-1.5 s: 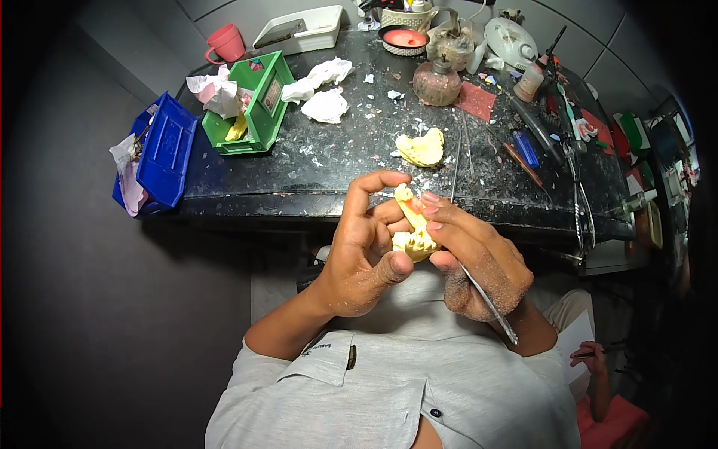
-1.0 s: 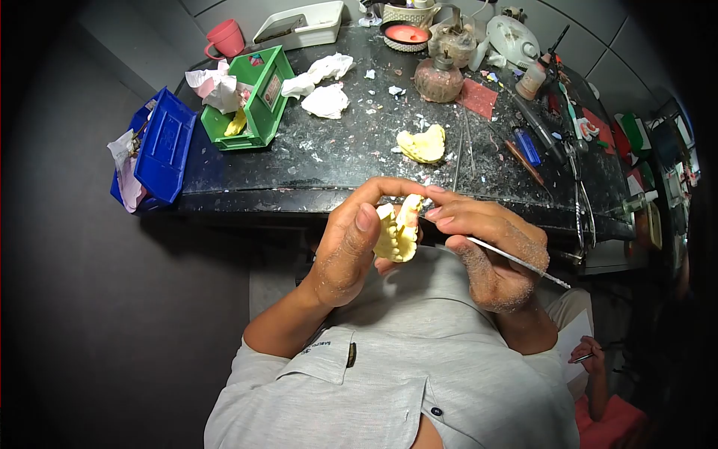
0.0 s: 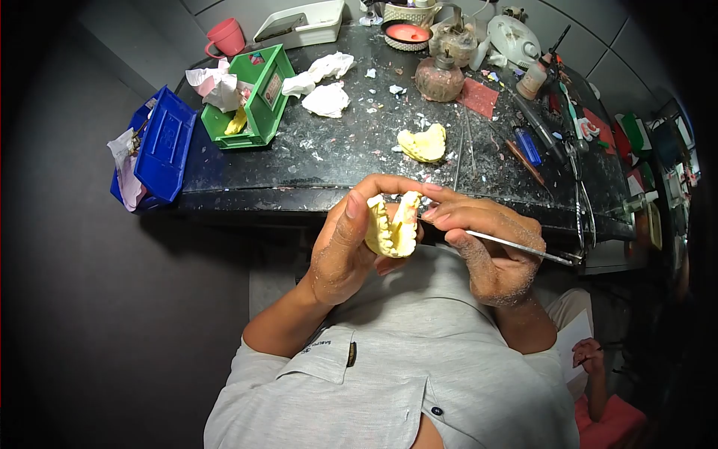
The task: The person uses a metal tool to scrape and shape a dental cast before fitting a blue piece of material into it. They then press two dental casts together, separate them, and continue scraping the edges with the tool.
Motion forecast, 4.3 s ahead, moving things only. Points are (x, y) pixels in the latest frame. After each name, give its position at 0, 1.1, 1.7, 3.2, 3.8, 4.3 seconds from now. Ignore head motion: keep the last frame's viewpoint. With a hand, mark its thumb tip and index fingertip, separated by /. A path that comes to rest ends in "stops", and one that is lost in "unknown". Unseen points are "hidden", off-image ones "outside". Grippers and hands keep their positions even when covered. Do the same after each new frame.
yellow horseshoe-shaped lower dental cast: (394, 228) (381, 223) (382, 226) (384, 212) (415, 215) (408, 235)
flat metal scraping tool: (501, 241) (562, 207) (494, 280) (472, 277) (483, 265) (480, 283)
left hand: (336, 185)/(419, 191) (323, 169)/(421, 191) (319, 175)/(414, 184) (362, 175)/(393, 194) (364, 178)/(421, 193) (367, 255)/(413, 194)
right hand: (443, 233)/(438, 217) (527, 219)/(509, 195) (434, 250)/(429, 228) (422, 236)/(416, 208) (441, 234)/(447, 205) (443, 268)/(454, 230)

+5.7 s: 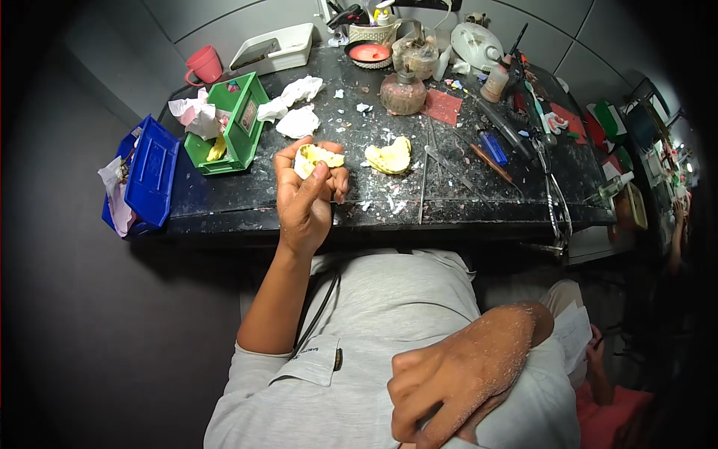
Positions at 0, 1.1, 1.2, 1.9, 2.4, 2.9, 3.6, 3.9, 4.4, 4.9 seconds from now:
yellow horseshoe-shaped lower dental cast: (315, 159) (322, 162) (323, 162) (236, 161) (248, 160) stops
left hand: (316, 166)/(308, 138) (312, 169)/(312, 137) (315, 169)/(312, 137) (201, 186)/(229, 142) (212, 178)/(241, 140) (216, 180)/(241, 141) (218, 182)/(240, 143) stops
right hand: outside/(424, 448) (501, 441)/(481, 423) (488, 441)/(469, 423) (431, 200)/(449, 189) (471, 187)/(485, 152) (448, 59)/(439, 46) (439, 47)/(425, 47) (450, 40)/(427, 41) (442, 47)/(423, 51) (449, 39)/(421, 41)

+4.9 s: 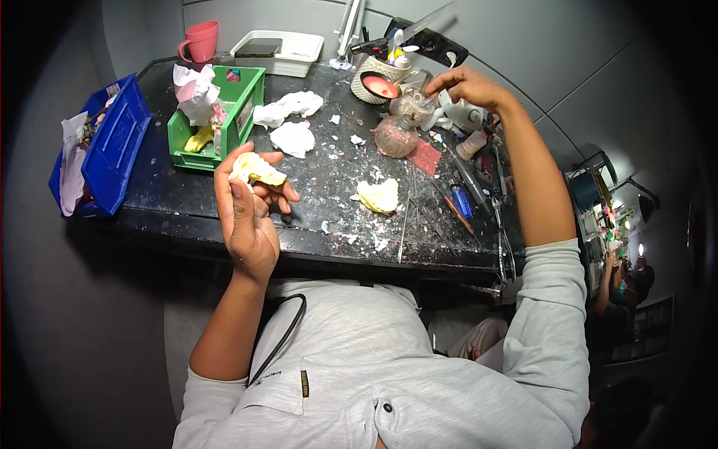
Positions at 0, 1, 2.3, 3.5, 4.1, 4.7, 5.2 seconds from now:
yellow horseshoe-shaped lower dental cast: (256, 171) (257, 170) (261, 173) (367, 236) (368, 252) stops
small dark blue piece of paper: hidden hidden (449, 84) (401, 204) (370, 231) (392, 206) (388, 205)
left hand: (227, 181)/(252, 146) (231, 180)/(253, 145) (232, 182)/(258, 147) (340, 217)/(390, 210) (327, 193)/(390, 219) (328, 196)/(382, 240) (326, 198)/(385, 227)
right hand: (453, 100)/(427, 93) (445, 102)/(427, 100) (460, 91)/(454, 85) (406, 209)/(404, 203) (383, 232)/(380, 233) (400, 210)/(402, 206) (397, 209)/(398, 206)

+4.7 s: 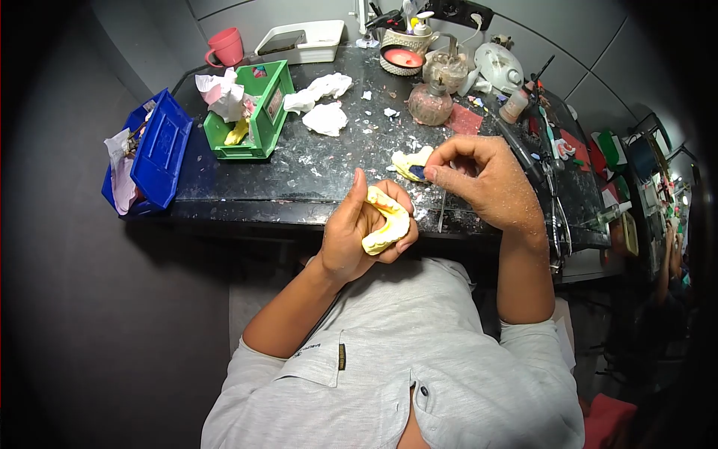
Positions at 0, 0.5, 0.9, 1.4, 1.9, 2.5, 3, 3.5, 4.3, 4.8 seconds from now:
yellow horseshoe-shaped lower dental cast: (389, 220) (390, 219) (394, 200) (397, 220) (392, 258) (408, 233) (405, 235) (397, 225) (379, 207) (375, 204)
small dark blue piece of paper: (417, 172) (412, 171) (425, 165) (450, 162) (483, 178) (416, 198) (397, 211) (386, 203) (365, 187) (360, 183)
left hand: (350, 167)/(409, 207) (351, 170)/(410, 194) (352, 169)/(418, 178) (346, 178)/(420, 191) (327, 202)/(432, 236) (369, 188)/(430, 220) (369, 185)/(424, 221) (357, 183)/(419, 208) (337, 171)/(400, 181) (332, 170)/(393, 177)
right hand: (426, 175)/(429, 171) (421, 174)/(424, 171) (436, 169)/(437, 165) (457, 170)/(461, 167) (489, 182)/(493, 180) (426, 198)/(427, 192) (407, 204)/(407, 209) (423, 176)/(438, 145) (445, 193)/(465, 161) (539, 167)/(545, 161)

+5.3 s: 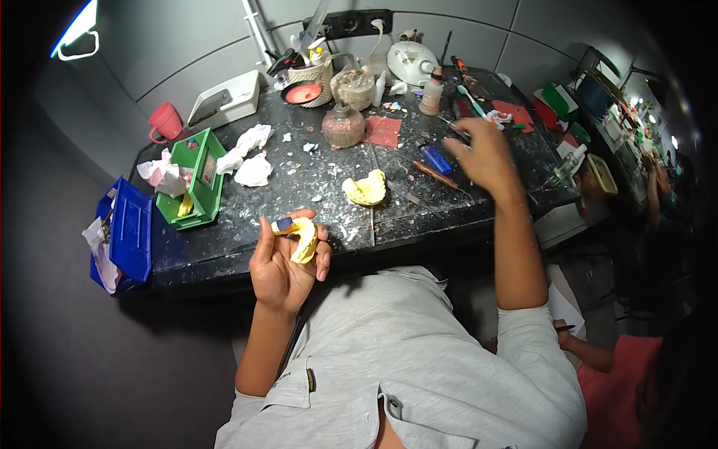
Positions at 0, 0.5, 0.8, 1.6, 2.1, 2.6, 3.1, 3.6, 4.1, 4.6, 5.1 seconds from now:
yellow horseshoe-shaped lower dental cast: (302, 238) (304, 238) (306, 242) (307, 240) (307, 242) (307, 242) (309, 241) (307, 242) (306, 237) (306, 238) (303, 222)
small dark blue piece of paper: (284, 223) (285, 226) (288, 229) (289, 228) (288, 229) (288, 230) (292, 228) (290, 229) (289, 223) (287, 224) (286, 208)
small plastic bottle with brush: (432, 95) (432, 95) (432, 95) (432, 95) (432, 95) (432, 95) (432, 95) (490, 78) (551, 117) (534, 134) (535, 132)
black rotary handpiece: (460, 134) (470, 141) (460, 134) (458, 126) (487, 122) (454, 134) (463, 137) stops
left hand: (260, 219)/(310, 210) (262, 218)/(311, 210) (264, 222)/(312, 214) (265, 222)/(313, 213) (264, 223)/(313, 213) (264, 223)/(313, 214) (266, 221)/(315, 211) (263, 222)/(312, 214) (264, 217)/(313, 208) (263, 217)/(312, 209) (263, 200)/(311, 195)
right hand: (447, 143)/(457, 129) (344, 154)/(361, 136) (458, 155)/(474, 137) (476, 138)/(467, 119) (498, 122)/(491, 99) (476, 141)/(467, 127) (444, 104)/(458, 86) (476, 77)/(490, 72) (538, 116)/(558, 111) (523, 134)/(540, 133) (468, 106)/(480, 89)

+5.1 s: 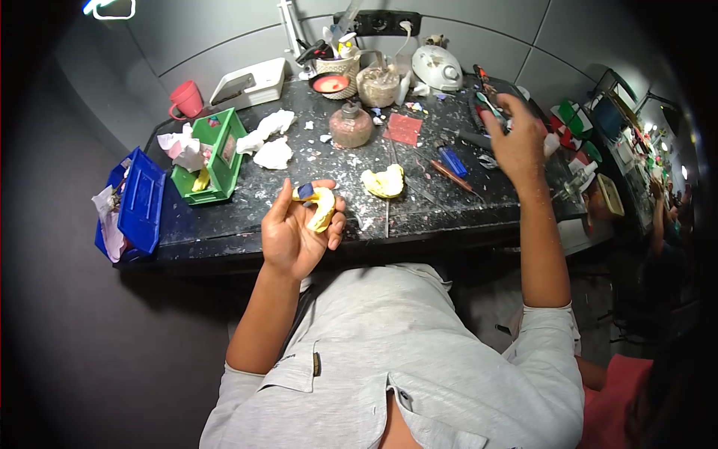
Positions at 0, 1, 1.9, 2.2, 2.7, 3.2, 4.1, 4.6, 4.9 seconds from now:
yellow horseshoe-shaped lower dental cast: (321, 207) (287, 174) (291, 173) (288, 175) (295, 189) (297, 192) (319, 191) stops
yellow upper dental cast: (384, 182) (448, 149) (529, 157) (505, 150) (314, 171) (309, 175) (339, 182) (342, 182) (345, 180)
small dark blue piece of paper: (305, 191) (268, 175) (276, 181) (282, 186) (301, 193) (303, 199) hidden hidden hidden
left hand: (283, 181)/(332, 181) (244, 181)/(283, 153) (271, 193)/(281, 155) (285, 196)/(277, 158) (312, 209)/(285, 161) (314, 205)/(292, 160) (340, 216)/(319, 158) stops
right hand: (488, 113)/(501, 97) (450, 153)/(446, 134) (552, 152)/(518, 133) (530, 146)/(495, 121) (308, 210)/(299, 150) (303, 212)/(294, 156) (341, 210)/(332, 161) (342, 208)/(335, 157) (343, 206)/(339, 157)

